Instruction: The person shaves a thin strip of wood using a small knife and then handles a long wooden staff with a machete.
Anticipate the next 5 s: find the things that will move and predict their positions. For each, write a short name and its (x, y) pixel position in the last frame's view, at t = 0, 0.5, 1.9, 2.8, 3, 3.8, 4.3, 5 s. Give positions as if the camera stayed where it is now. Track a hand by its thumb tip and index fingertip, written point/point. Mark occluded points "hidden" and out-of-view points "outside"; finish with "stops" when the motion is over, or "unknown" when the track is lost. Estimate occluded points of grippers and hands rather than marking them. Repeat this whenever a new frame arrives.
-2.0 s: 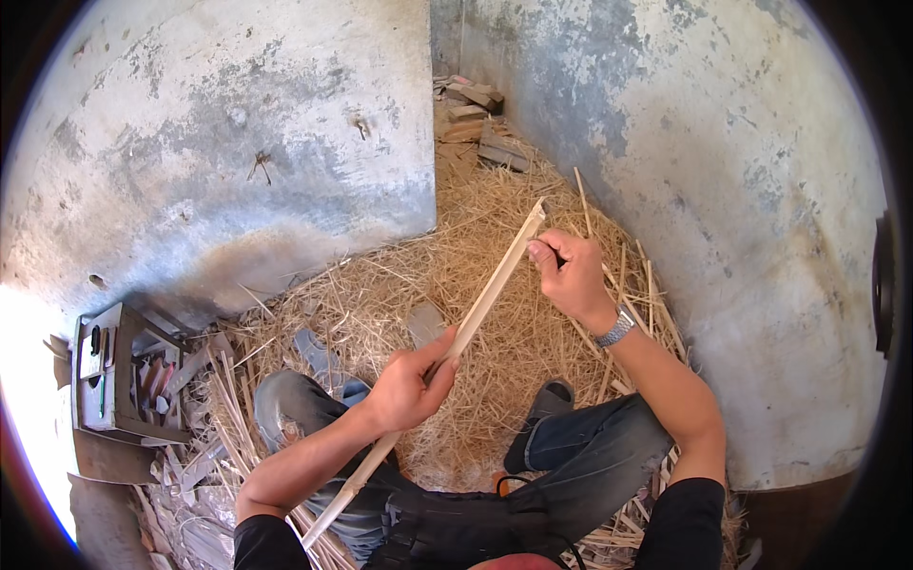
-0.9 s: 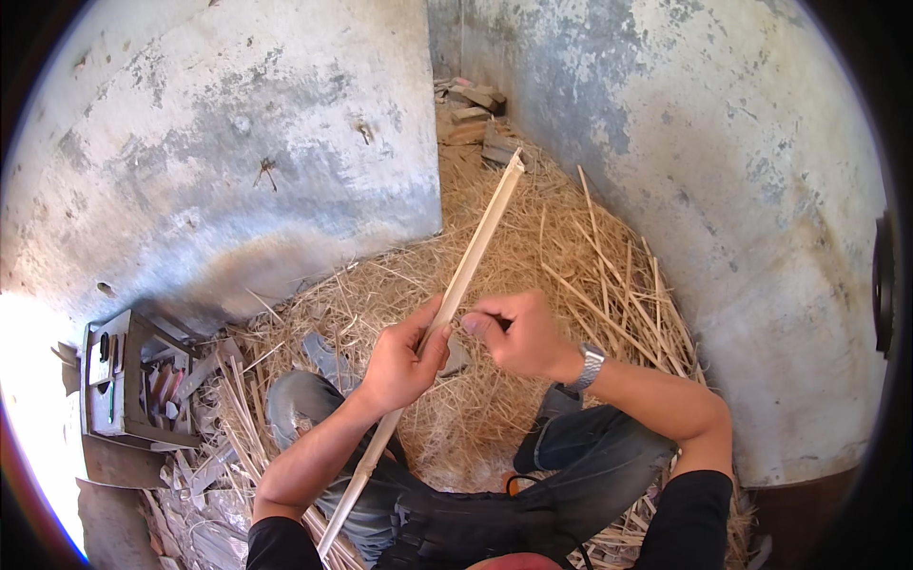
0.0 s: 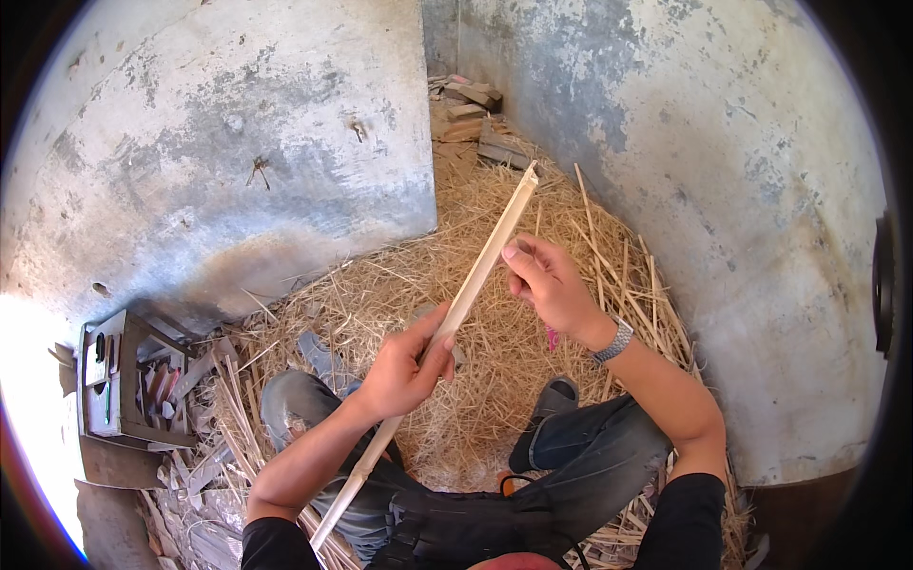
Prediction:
long thin bamboo strip: (441, 339) (455, 342) (438, 316) (454, 331) (434, 312) (454, 327) (445, 326) (445, 317)
small knife with pink handle: (542, 296) (576, 273) hidden (505, 255) (507, 252) (511, 240) (478, 289) hidden
left hand: (449, 343)/(452, 299) (451, 364)/(463, 342) (438, 339)/(439, 300) (454, 345)/(454, 313) (442, 325)/(442, 292) (457, 342)/(462, 315) (451, 337)/(453, 307) (448, 338)/(449, 311)
right hand: (497, 259)/(489, 263) (561, 217)/(552, 224) (479, 297)/(479, 297) (498, 270)/(504, 274) (472, 318)/(476, 322) (516, 243)/(522, 252) (486, 282)/(495, 288) (491, 263)/(495, 267)

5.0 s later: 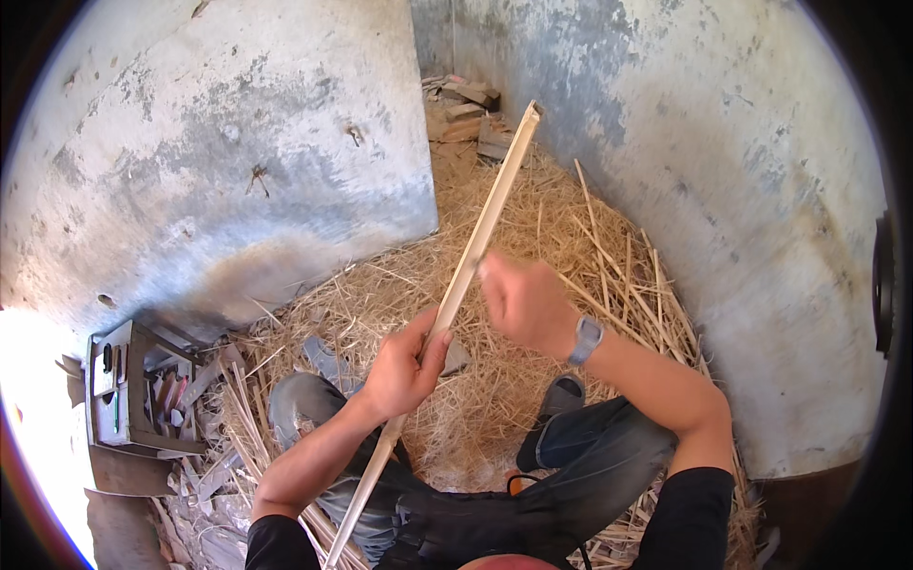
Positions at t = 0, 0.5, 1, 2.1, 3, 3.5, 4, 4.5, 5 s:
long thin bamboo strip: (444, 319) (444, 327) (445, 326) (460, 327) (457, 326) (472, 333) (473, 334) (515, 341) (525, 358)
small knife with pink handle: hidden hidden (500, 235) (537, 285) (518, 284) (595, 260) (599, 269) (639, 236) (645, 333)
left hand: (447, 340)/(448, 313) (447, 339)/(450, 316) (449, 338)/(451, 317) (465, 359)/(463, 315) (451, 344)/(465, 323) (447, 349)/(482, 348) (458, 352)/(478, 341) (461, 403)/(482, 379) (465, 430)/(476, 402)
right hand: (487, 264)/(492, 268) (482, 276)/(489, 282) (498, 249)/(504, 254) (502, 249)/(514, 269) (477, 284)/(503, 288) (591, 176)/(590, 205) (575, 197)/(583, 219) (650, 151)/(645, 171) (658, 314)/(646, 295)

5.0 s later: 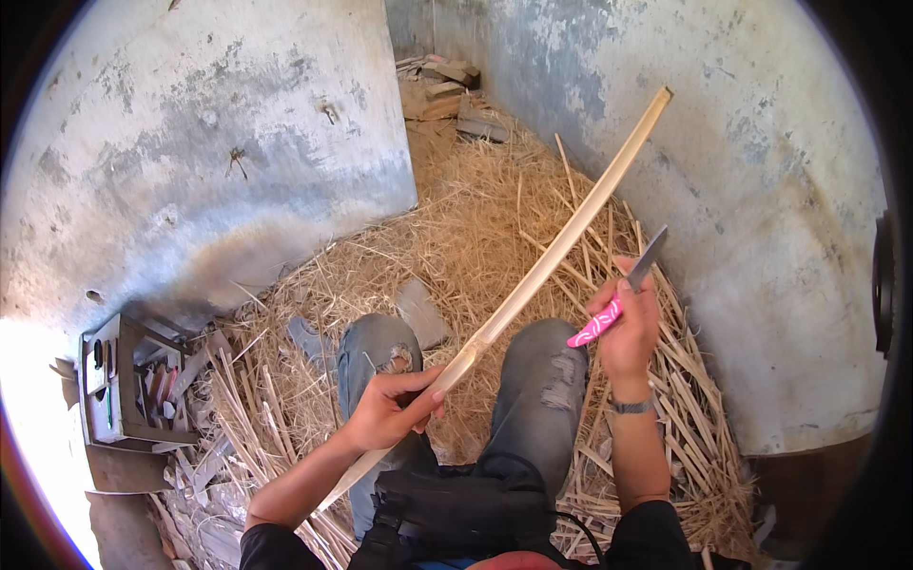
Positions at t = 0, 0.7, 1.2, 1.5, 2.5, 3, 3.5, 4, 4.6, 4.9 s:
long thin bamboo strip: (499, 322) (486, 340) (480, 351) (469, 360) (478, 355) (472, 369) (478, 356) (467, 372) (453, 376) (437, 383)
small knife with pink handle: (622, 295) (517, 348) (502, 338) (547, 273) (488, 376) (560, 274) (502, 340) (495, 348) (554, 278) (542, 293)
left hand: (441, 397)/(452, 369) (461, 387)/(470, 364) (455, 399)/(463, 369) (445, 407)/(452, 379) (442, 410)/(452, 381) (439, 418)/(450, 390) (435, 423)/(442, 391) (405, 446)/(415, 418) (380, 449)/(391, 426) (359, 462)/(370, 439)
right hand: (635, 274)/(622, 256) (521, 358)/(538, 371) (499, 343)/(523, 352) (550, 290)/(565, 306) (484, 380)/(517, 387) (552, 293)/(565, 307) (501, 349)/(530, 361) (497, 349)/(530, 354) (556, 288)/(577, 306) (554, 295)/(575, 317)

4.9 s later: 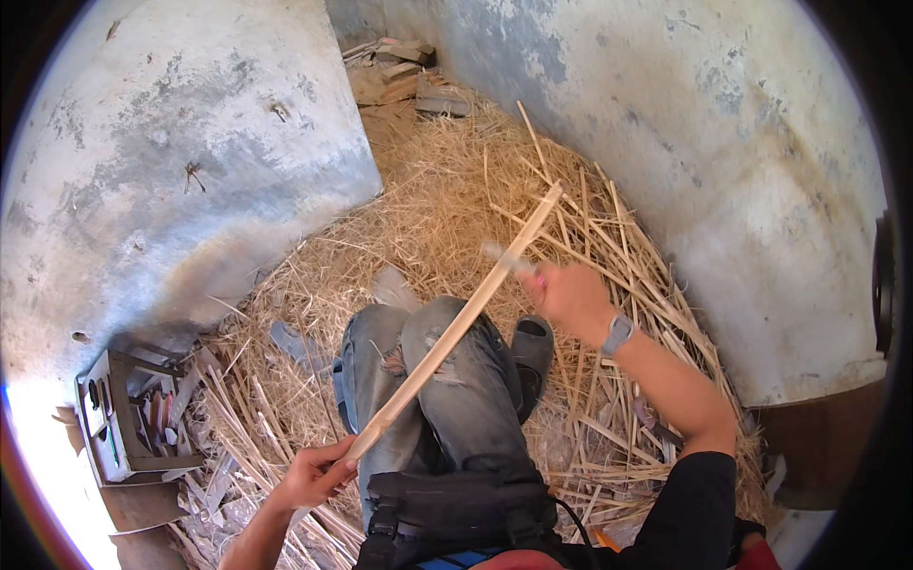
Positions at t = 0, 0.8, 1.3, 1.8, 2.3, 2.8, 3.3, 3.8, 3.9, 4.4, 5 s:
long thin bamboo strip: (422, 372) (427, 367) (426, 370) (428, 365) (433, 363) (432, 357) (451, 336) (448, 341) (451, 332) (449, 332) (455, 328)
small knife with pink handle: (519, 266) (569, 204) (586, 209) (594, 190) (555, 213) (509, 263) (472, 309) (469, 317) (473, 292) (460, 304) (486, 308)
left hand: (354, 463)/(362, 438) (349, 465)/(357, 442) (348, 464)/(356, 439) (348, 455)/(357, 428) (345, 460)/(358, 430) (360, 449)/(370, 417) (412, 393)/(424, 357) (420, 389)/(429, 360) (421, 386)/(427, 358) (430, 379)/(434, 351) (430, 383)/(440, 342)
right hand: (532, 267)/(557, 288) (568, 213)/(589, 238) (586, 214)/(604, 244) (601, 199)/(593, 223) (561, 220)/(558, 242) (515, 273)/(517, 292) (481, 319)/(485, 336) (479, 316)/(486, 335) (480, 304)/(484, 321) (472, 306)/(488, 339) (471, 319)/(482, 328)

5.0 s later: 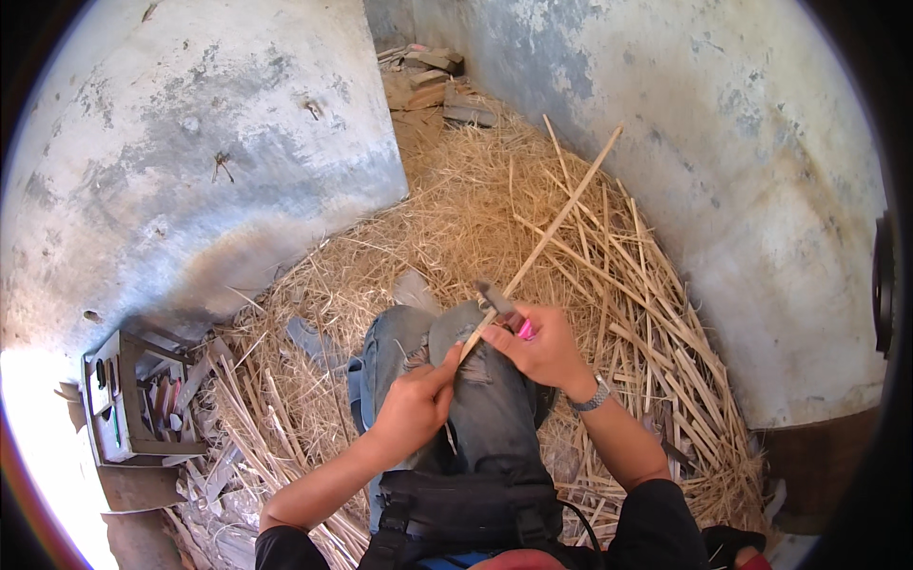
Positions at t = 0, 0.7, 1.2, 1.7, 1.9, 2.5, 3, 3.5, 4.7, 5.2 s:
long thin bamboo strip: (478, 332) (471, 312) (486, 322) (482, 340) (486, 336) (495, 331) (489, 326) (462, 363) (476, 343) (486, 340)
small knife with pink handle: (509, 313) (494, 382) (528, 284) (499, 302) (495, 310) (509, 318) (529, 303) (550, 255) (496, 341) (499, 332)
left hand: (449, 385)/(462, 345) (453, 358)/(460, 336) (462, 371)/(470, 343) (470, 377)/(475, 350) (471, 377)/(477, 349) (465, 382)/(470, 350) (465, 378)/(471, 348) (404, 435)/(413, 411) (452, 388)/(462, 366) (452, 396)/(455, 367)
right hand: (494, 323)/(504, 333) (483, 375)/(499, 383) (543, 287)/(542, 304) (510, 310)/(510, 330) (504, 320)/(506, 343) (498, 331)/(512, 338) (523, 312)/(526, 331) (562, 261)/(568, 285) (510, 339)/(518, 365) (483, 346)/(499, 350)

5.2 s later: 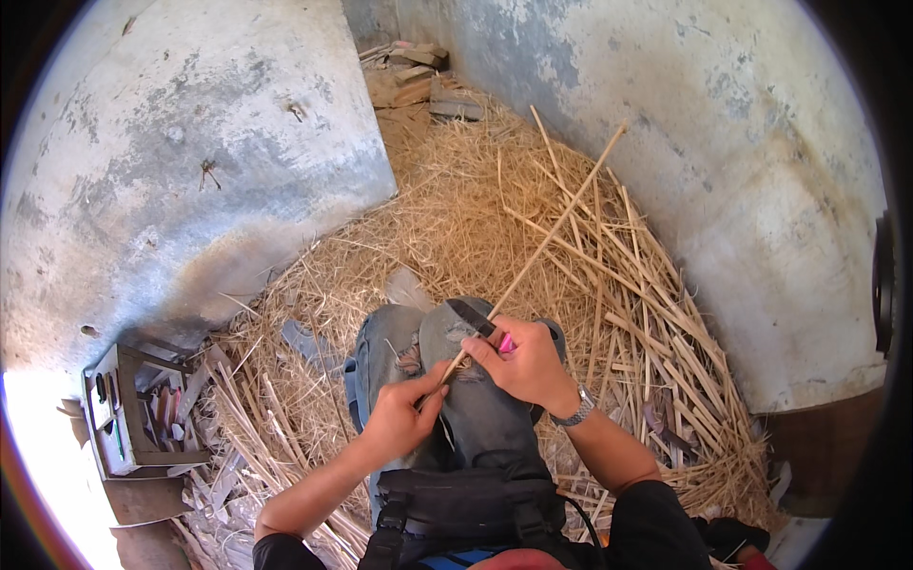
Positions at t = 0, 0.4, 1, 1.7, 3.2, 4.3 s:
long thin bamboo strip: (475, 336) (477, 340) (440, 380) (456, 364) (496, 320) (491, 344)
small knife with pink handle: (486, 328) (558, 249) (609, 211) (583, 236) (536, 308) (612, 182)
left hand: (443, 394)/(445, 364) (439, 404)/(439, 377) (386, 450)/(386, 420) (382, 444)/(384, 415) (479, 372)/(475, 334) (467, 392)/(470, 370)
right hand: (471, 342)/(488, 345) (572, 257)/(568, 270) (615, 218)/(611, 231) (594, 244)/(590, 265) (515, 325)/(524, 329) (614, 189)/(618, 212)

